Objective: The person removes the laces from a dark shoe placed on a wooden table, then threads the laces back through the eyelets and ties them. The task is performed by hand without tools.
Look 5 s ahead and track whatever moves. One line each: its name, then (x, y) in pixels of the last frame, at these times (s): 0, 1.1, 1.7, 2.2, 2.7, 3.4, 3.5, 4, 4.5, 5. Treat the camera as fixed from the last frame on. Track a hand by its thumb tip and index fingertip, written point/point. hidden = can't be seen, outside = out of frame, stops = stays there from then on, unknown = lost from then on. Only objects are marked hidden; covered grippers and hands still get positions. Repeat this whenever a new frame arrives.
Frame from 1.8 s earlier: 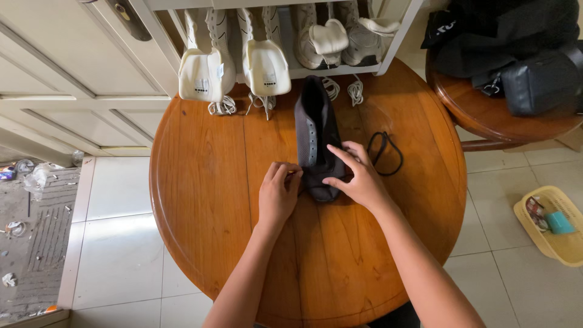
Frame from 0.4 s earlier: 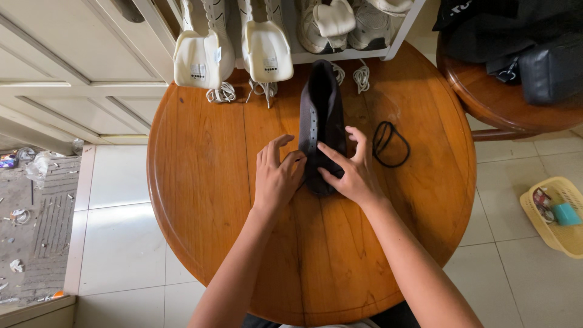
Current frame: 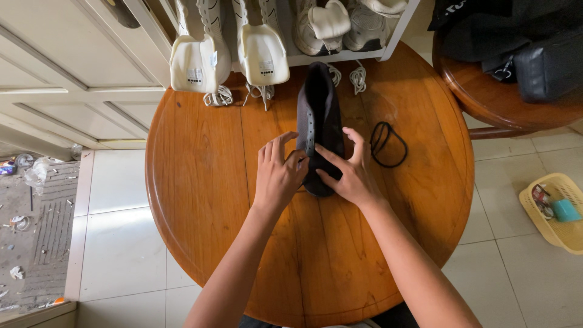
right hand: (317, 171)/(316, 149) (317, 174)/(315, 151) (317, 173)/(315, 151) (319, 172)/(315, 153) (320, 171)/(314, 152) (320, 171)/(313, 153) (320, 171)/(313, 153) (319, 159)/(321, 152) stops

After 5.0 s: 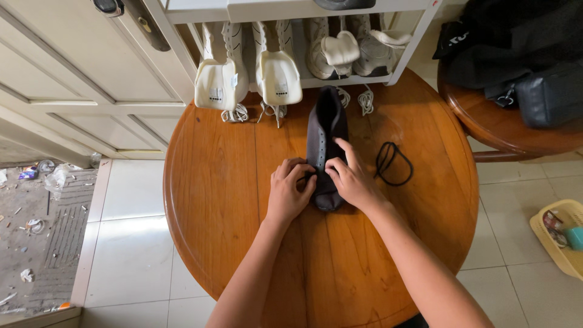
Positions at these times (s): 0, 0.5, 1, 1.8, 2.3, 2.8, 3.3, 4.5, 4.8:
black shoelace: (391, 166) (393, 167) (390, 166) (366, 171) (390, 166) (393, 166) (371, 170) (389, 165) (375, 165)
right hand: (326, 171)/(331, 167) (341, 163)/(345, 162) (331, 171)/(335, 166) (359, 155)/(362, 154) (338, 171)/(342, 163) (341, 163)/(345, 160) (371, 150)/(373, 149) (336, 168)/(339, 165) (353, 157)/(357, 156)

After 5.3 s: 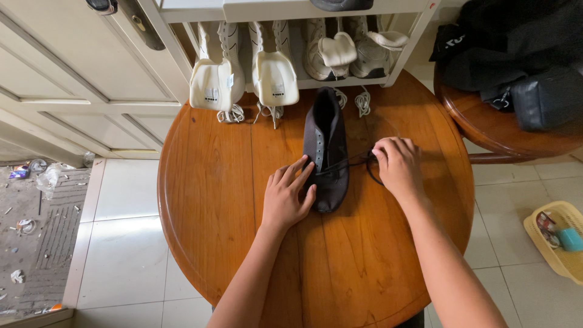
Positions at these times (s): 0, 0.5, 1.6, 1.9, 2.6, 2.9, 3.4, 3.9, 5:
black shoelace: (368, 165) (381, 165) (364, 170) (343, 168) (337, 167) (348, 168) (373, 172) (345, 169) (352, 170)
right hand: (374, 150)/(377, 149) (330, 170)/(333, 164) (366, 154)/(370, 152) (342, 165)/(344, 157) (340, 161)/(343, 161) (354, 156)/(356, 156) (381, 153)/(384, 152) (345, 168)/(347, 158) (354, 158)/(358, 157)

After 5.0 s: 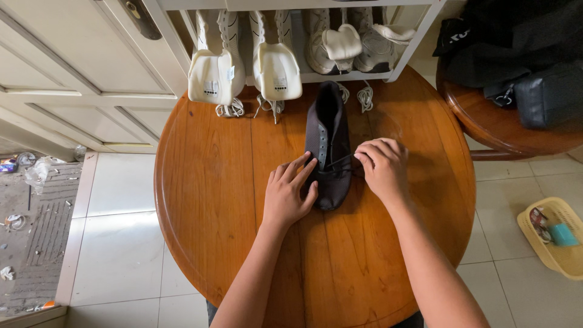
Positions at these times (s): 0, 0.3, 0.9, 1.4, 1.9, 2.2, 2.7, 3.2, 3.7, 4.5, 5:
black shoelace: (353, 166) (364, 170) (370, 164) (372, 166) (361, 165) (321, 153) (290, 162) (291, 169) (261, 168) (263, 166) (301, 153)
left hand: (314, 183)/(314, 160) (314, 183)/(315, 160) (330, 181)/(331, 173) (336, 160)/(340, 157) (302, 138)/(303, 142) (256, 144)/(260, 148) (207, 152)/(214, 156) (239, 163)/(232, 156) (314, 169)/(311, 155) (312, 161)/(310, 159) (293, 146)/(292, 145)
right hand: (356, 154)/(359, 152) (364, 155)/(366, 149) (372, 178)/(374, 170) (376, 175)/(380, 167) (373, 177)/(378, 165) (369, 182)/(372, 170) (372, 179)/(373, 169) (380, 173)/(377, 166) (377, 174)/(377, 164) (329, 201)/(343, 162) (329, 200)/(341, 161)

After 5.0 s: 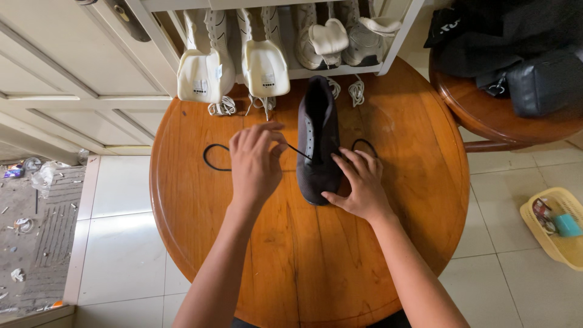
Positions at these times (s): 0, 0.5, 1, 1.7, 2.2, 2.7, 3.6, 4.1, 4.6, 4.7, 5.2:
black shoelace: (290, 149) (281, 147) (275, 149) (277, 152) (277, 151) (277, 151) (263, 159) stops
left hand: (282, 142)/(280, 141) (248, 136)/(246, 135) (274, 153)/(267, 141) (305, 176)/(307, 159) (305, 176)/(307, 159) (313, 177)/(312, 160) (318, 169)/(316, 161) (316, 173)/(320, 163) stops
right hand: (322, 195)/(334, 156) (321, 196)/(334, 157) (323, 193)/(333, 159) (368, 166)/(370, 150) (390, 149)/(389, 146) (400, 143)/(398, 142) (367, 161)/(364, 158) (339, 169)/(341, 165) (337, 169)/(340, 166) (338, 169)/(342, 164) (336, 169)/(344, 157)

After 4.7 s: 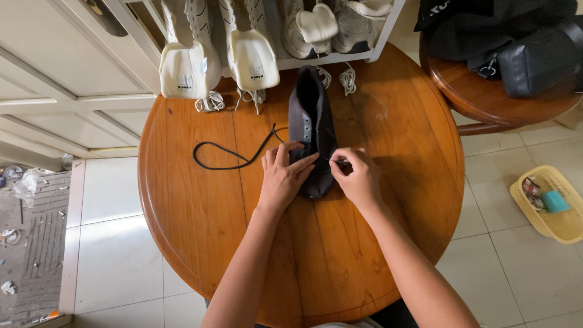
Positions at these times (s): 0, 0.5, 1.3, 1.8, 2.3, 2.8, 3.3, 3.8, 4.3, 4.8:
left hand: (311, 167)/(316, 155) (312, 169)/(317, 155) (312, 168)/(318, 156) (313, 170)/(319, 157) (313, 170)/(319, 156) (311, 168)/(316, 155) (300, 164)/(306, 149) stops
right hand: (332, 161)/(336, 156) (330, 161)/(337, 148) (328, 161)/(333, 148) (328, 161)/(333, 143) (328, 158)/(326, 144) (325, 160)/(328, 155) (325, 160)/(326, 158) (324, 158)/(327, 157) (317, 154)/(331, 152) (327, 151)/(331, 152)

